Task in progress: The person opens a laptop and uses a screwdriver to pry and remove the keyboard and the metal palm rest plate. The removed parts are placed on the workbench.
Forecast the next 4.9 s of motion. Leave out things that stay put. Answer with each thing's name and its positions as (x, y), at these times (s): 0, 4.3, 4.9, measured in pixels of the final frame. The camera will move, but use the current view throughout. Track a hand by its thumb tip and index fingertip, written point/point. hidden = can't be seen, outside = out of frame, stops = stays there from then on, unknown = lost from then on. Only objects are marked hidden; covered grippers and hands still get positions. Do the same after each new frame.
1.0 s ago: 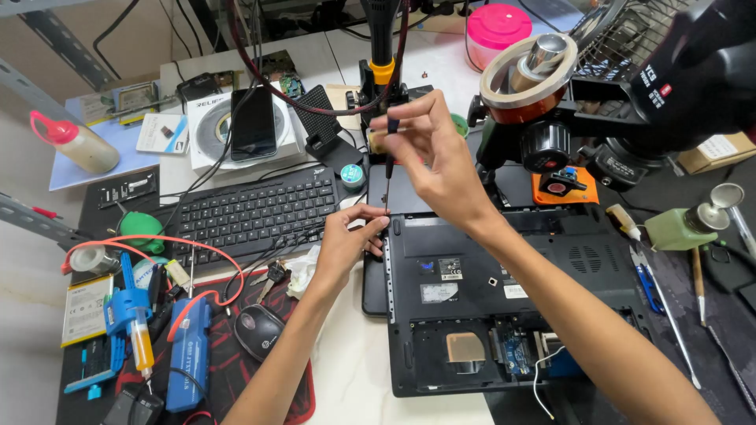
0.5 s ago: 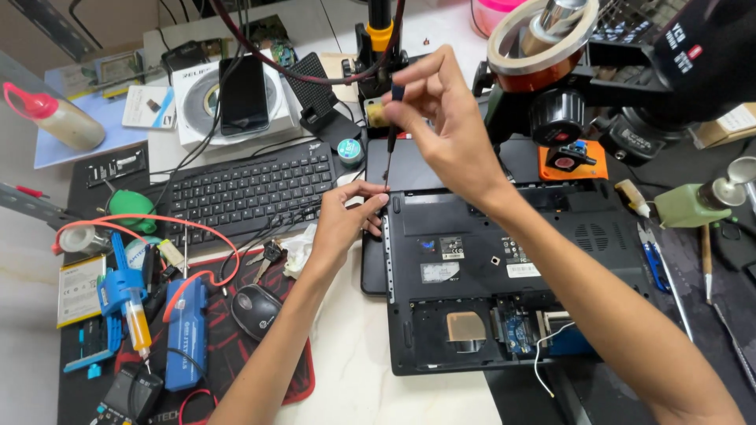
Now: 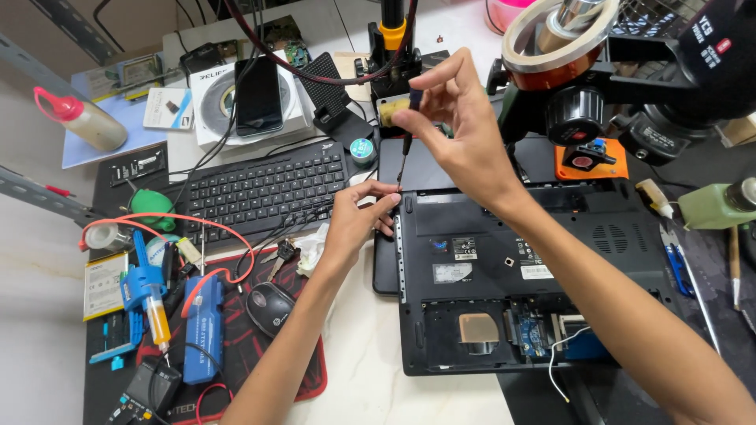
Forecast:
black precision screwdriver: (408, 139) hidden outside
left hand: (396, 197)/(399, 191) (627, 246)/(613, 230) (577, 232)/(558, 186)
right hand: (399, 116)/(419, 89) outside outside

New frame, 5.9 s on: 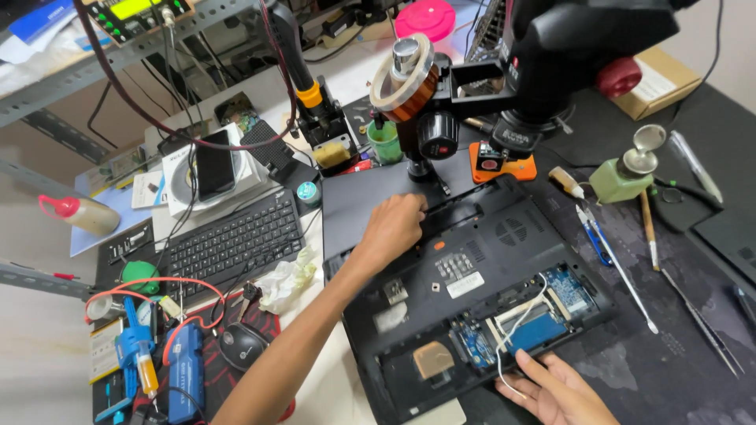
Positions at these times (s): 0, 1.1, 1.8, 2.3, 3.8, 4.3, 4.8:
black and gray laptop: (467, 295) (610, 358) (500, 225) (447, 203) (431, 209) (433, 219) (438, 218)
left hand: (418, 215)/(419, 211) outside/(474, 415) (435, 305)/(449, 295) (411, 302)/(416, 282) (370, 254)/(337, 205) (317, 233)/(338, 243) (330, 231)/(341, 236)
right hand: (527, 357)/(514, 352) (705, 393)/(689, 324) (495, 228)/(465, 147) (471, 200)/(443, 132) (483, 185)/(473, 164) (481, 187)/(471, 166) (486, 187)/(477, 170)

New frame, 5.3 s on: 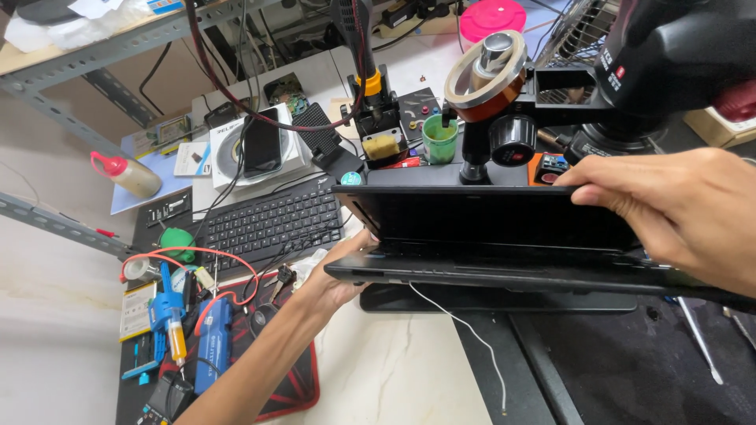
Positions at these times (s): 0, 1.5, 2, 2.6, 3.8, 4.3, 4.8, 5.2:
black and gray laptop: (502, 246) (500, 251) (512, 269) (513, 290) (497, 253) (496, 269) (492, 289) (498, 283)
left hand: (374, 224)/(391, 233) (378, 238)/(385, 255) (384, 236)/(389, 234) (390, 225)/(401, 227) (385, 214)/(389, 229) (387, 215)/(389, 230) (384, 219)/(392, 216) (381, 215)/(389, 225)
right hand: (571, 203)/(566, 186) (559, 168)/(555, 158) (570, 225)/(564, 204) (571, 291)/(563, 253) (567, 130)/(574, 124) (548, 197)/(567, 170) (522, 285)/(543, 255) (517, 247)/(539, 238)

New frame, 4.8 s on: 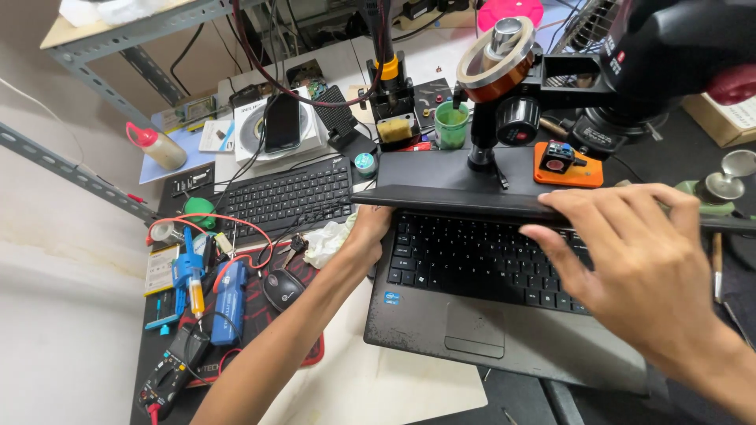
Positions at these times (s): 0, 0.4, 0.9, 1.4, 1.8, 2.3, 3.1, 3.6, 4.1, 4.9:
black and gray laptop: (502, 254) (507, 249) (503, 220) (504, 214) (506, 215) (504, 217) (508, 225) (510, 221) (514, 212) (514, 212)
thin metal pry tool: (683, 272) (683, 272) (683, 272) (683, 272) (683, 272) (683, 272) (683, 272) (683, 272) (683, 272) outside
left hand: (400, 192)/(408, 191) (398, 190)/(405, 200) (400, 191)/(403, 206) (400, 191)/(403, 206) (398, 192)/(402, 206) (399, 193)/(402, 206) (402, 196)/(396, 206) (411, 189)/(400, 187) (554, 267)/(541, 251) (607, 265)/(614, 224)
right hand: (534, 231)/(555, 204) (532, 195)/(552, 189) (539, 98)/(545, 103) (545, 67)/(559, 79) (537, 69)/(565, 72) (615, 312)/(650, 275) (630, 369)/(635, 336) (622, 366)/(639, 322) (656, 369)/(658, 314) (739, 338)/(742, 318)

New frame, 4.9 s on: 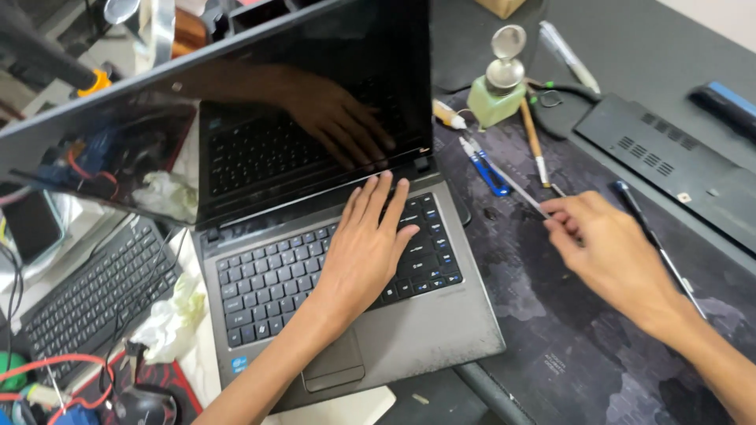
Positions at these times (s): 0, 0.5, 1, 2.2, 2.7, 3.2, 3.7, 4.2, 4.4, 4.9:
thin metal pry tool: (520, 190) (561, 169) (486, 185) hidden (449, 131) (451, 125) (447, 134) (438, 137) (427, 143) (426, 139)
left hand: (413, 228)/(400, 183) (418, 270)/(406, 219) (420, 268)/(408, 222) (402, 233)/(394, 193) (399, 220)/(391, 197) (412, 222)/(394, 210) (411, 221)/(395, 208) (408, 198)/(397, 178) (405, 194)/(399, 168) (400, 196)/(400, 172)
right hand: (551, 228)/(548, 207) (515, 189)/(522, 174) (449, 196)/(446, 188) (433, 180)/(430, 175) (434, 165)/(430, 161) (437, 160)/(436, 159) (431, 169)/(429, 170) (428, 170)/(425, 164) (421, 178)/(422, 160) (417, 213)/(421, 171)

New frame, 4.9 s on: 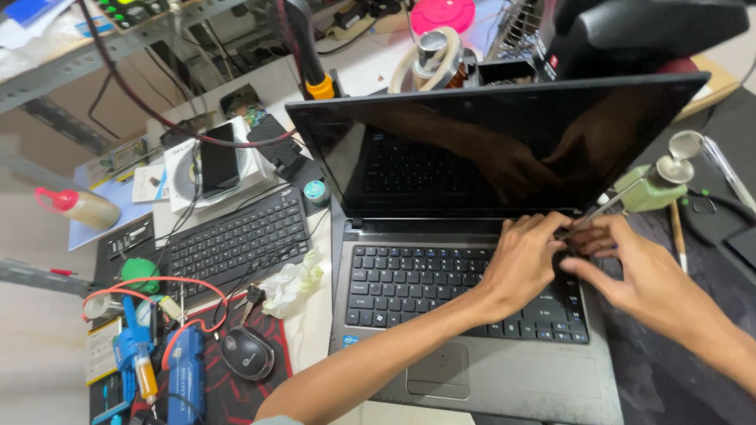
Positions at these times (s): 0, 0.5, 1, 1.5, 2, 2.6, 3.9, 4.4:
thin metal pry tool: (608, 204) (571, 206) (565, 201) (561, 210) (426, 240) (377, 309) (424, 320) (443, 328)
left hand: (556, 247)/(568, 225) (551, 249)/(552, 241) (541, 248)/(545, 238) (538, 251)/(546, 240) (477, 244)/(470, 239) (413, 268)/(405, 271) (436, 290)/(443, 275) (451, 300)/(446, 288)
right hand: (572, 267)/(585, 230) (579, 279)/(580, 248) (535, 287)/(565, 239) (543, 273)/(560, 240) (523, 276)/(561, 243) (547, 252)/(559, 255) (543, 260)/(560, 261) (544, 259)/(561, 260)

